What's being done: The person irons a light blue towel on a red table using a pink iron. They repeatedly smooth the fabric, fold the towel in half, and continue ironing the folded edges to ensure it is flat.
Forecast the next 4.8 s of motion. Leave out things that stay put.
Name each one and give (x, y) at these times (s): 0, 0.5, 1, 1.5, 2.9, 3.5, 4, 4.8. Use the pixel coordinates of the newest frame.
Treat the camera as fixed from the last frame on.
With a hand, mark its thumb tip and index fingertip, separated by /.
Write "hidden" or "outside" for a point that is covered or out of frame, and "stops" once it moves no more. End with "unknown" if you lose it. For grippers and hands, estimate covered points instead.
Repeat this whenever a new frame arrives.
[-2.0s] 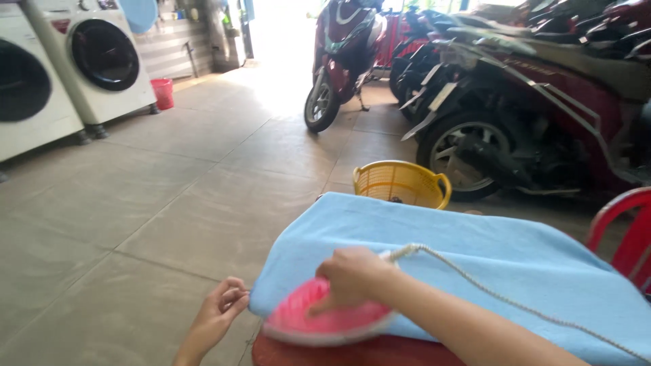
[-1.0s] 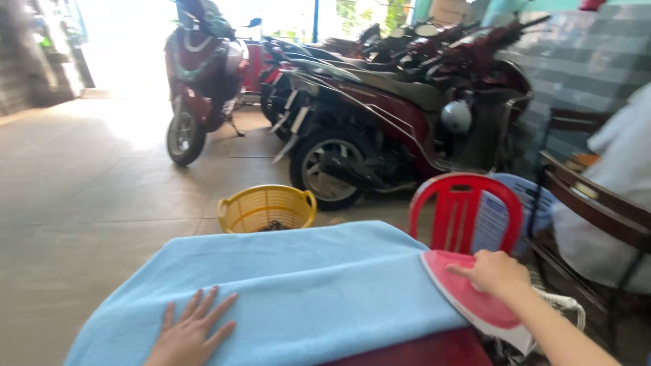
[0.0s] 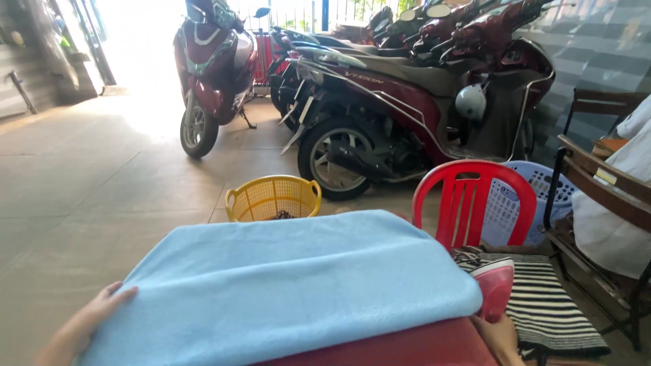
light blue towel: (290, 288) (290, 285) (290, 283) (290, 276) (307, 312) (299, 315) (294, 314) (287, 313)
right hand: (471, 315)/(479, 324) (503, 291)/(503, 294) (421, 235)/(441, 245) (455, 203)/(453, 194) (463, 250)/(470, 257) (460, 252)/(466, 258) (369, 274)/(368, 263) (447, 266)/(461, 264)

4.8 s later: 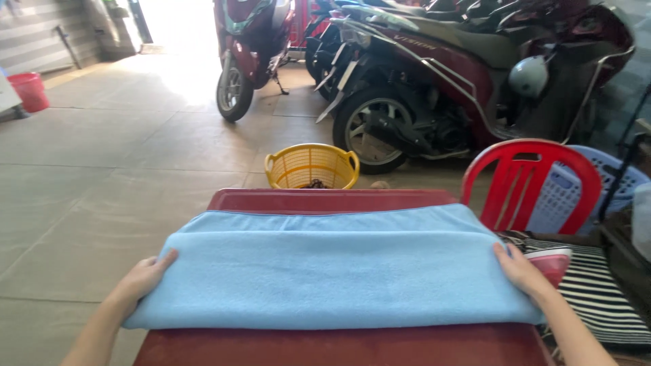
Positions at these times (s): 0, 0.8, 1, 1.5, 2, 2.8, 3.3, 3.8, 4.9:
pink iron: (550, 267) (550, 267) (553, 270) (566, 275) (470, 256) (418, 280) (406, 272) (404, 298) (385, 258)
left hand: (174, 251)/(177, 268) (280, 230)/(280, 211) (330, 242)/(331, 224) (327, 243)/(325, 226) (324, 245)/(323, 229) (323, 246)/(322, 232) (320, 245)/(320, 232) (320, 246)/(321, 233) (298, 240)/(306, 220)
right hand: (495, 245)/(508, 244) (581, 268)/(609, 279) (537, 287)/(566, 293) (567, 266)/(585, 264) (466, 228)/(463, 215) (421, 246)/(418, 249) (413, 248)/(408, 245) (415, 277)/(409, 267) (392, 232)/(389, 235)

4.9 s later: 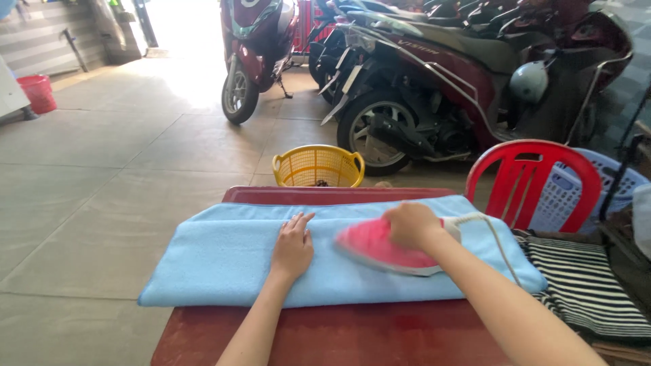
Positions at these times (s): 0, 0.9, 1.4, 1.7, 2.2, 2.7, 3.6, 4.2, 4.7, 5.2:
pink iron: (395, 245) (569, 270) (462, 269) (532, 279) (501, 231) (428, 247) (456, 229) (406, 238) (569, 281) (631, 286)
left hand: (308, 232)/(315, 213) (316, 236)/(319, 221) (317, 236)/(320, 224) (318, 236)/(320, 223) (317, 236)/(318, 223) (316, 237)/(316, 224) (316, 224)/(324, 207) (268, 214)/(273, 205) (341, 252)/(342, 236) (474, 288)/(479, 263)
right hand: (398, 224)/(395, 229) (576, 231)/(578, 240) (468, 244)/(466, 246) (543, 251)/(538, 255) (512, 210)/(508, 218) (434, 226)/(433, 232) (468, 212)/(471, 217) (411, 203)/(410, 208) (578, 245)/(575, 251) (644, 259)/(646, 252)

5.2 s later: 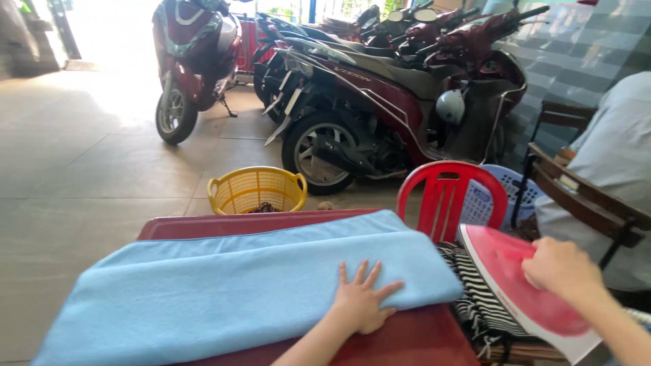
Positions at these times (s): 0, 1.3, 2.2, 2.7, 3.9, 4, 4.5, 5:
pink iron: (527, 287) (259, 318) (327, 273) (345, 273) (363, 266) (336, 273) (241, 306) (302, 257)
light blue towel: (259, 288) (277, 278) (267, 288) stops
left hand: (398, 307)/(404, 280) (103, 308)/(98, 322) (88, 314)/(97, 323) (122, 312)/(103, 287) (135, 316)/(121, 291) (135, 316)/(120, 291) (132, 317)/(117, 294) (120, 317)/(97, 297)
right hand: (533, 261)/(535, 254) (265, 295)/(262, 291) (333, 253)/(333, 257) (351, 245)/(349, 246) (364, 240)/(365, 239) (340, 251)/(339, 251) (248, 282)/(251, 285) (293, 229)/(297, 226)

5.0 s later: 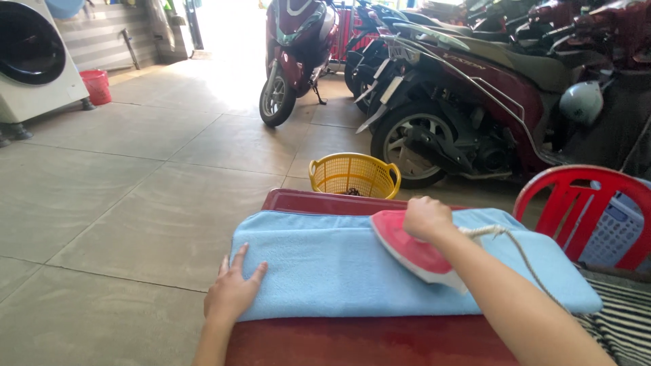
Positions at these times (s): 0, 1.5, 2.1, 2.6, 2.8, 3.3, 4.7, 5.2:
pink iron: (417, 246) (362, 329) outside (608, 307) (612, 316) (635, 306) stops
light blue towel: (392, 267) (386, 258) (368, 269) (368, 269) (368, 269) (368, 269) (387, 275) (398, 279)
left hand: (264, 263)/(245, 243) (238, 238)/(230, 224) (375, 257)/(378, 243) (373, 248)/(370, 232) (374, 248)/(370, 232) (345, 251)/(342, 234) (246, 234)/(251, 225) (249, 240)/(255, 225)
right hand: (412, 216)/(412, 215) (368, 300)/(365, 303) outside (598, 330)/(601, 330) (604, 338)/(607, 338) outside (527, 231)/(522, 248) (586, 260)/(566, 241)

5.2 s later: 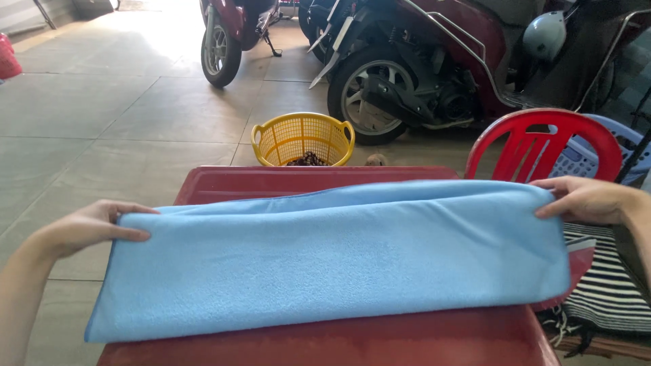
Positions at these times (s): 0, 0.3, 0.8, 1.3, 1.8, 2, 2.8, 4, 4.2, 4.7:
pink iron: (577, 264) (577, 264) (577, 264) (577, 264) (577, 264) (577, 264) (577, 264) (602, 290) outside (490, 343)
light blue towel: (336, 259) (341, 202) (329, 269) (325, 267) (326, 260) (324, 259) (306, 267) stops
left hand: (148, 238)/(161, 217) (118, 199)/(118, 175) (114, 300)/(122, 280) (138, 258)/(139, 250) (140, 246)/(140, 248) (132, 244)/(135, 246) (270, 260)/(279, 233) (350, 256)/(342, 253) stops
right hand: (535, 215)/(516, 194) (575, 177)/(574, 150) (541, 317)/(523, 260) (512, 251)/(510, 245) (519, 241)/(526, 243) (515, 240)/(523, 227) (485, 239)/(495, 223) (581, 259)/(607, 271) (606, 228)/(645, 248) (433, 281)/(469, 270)

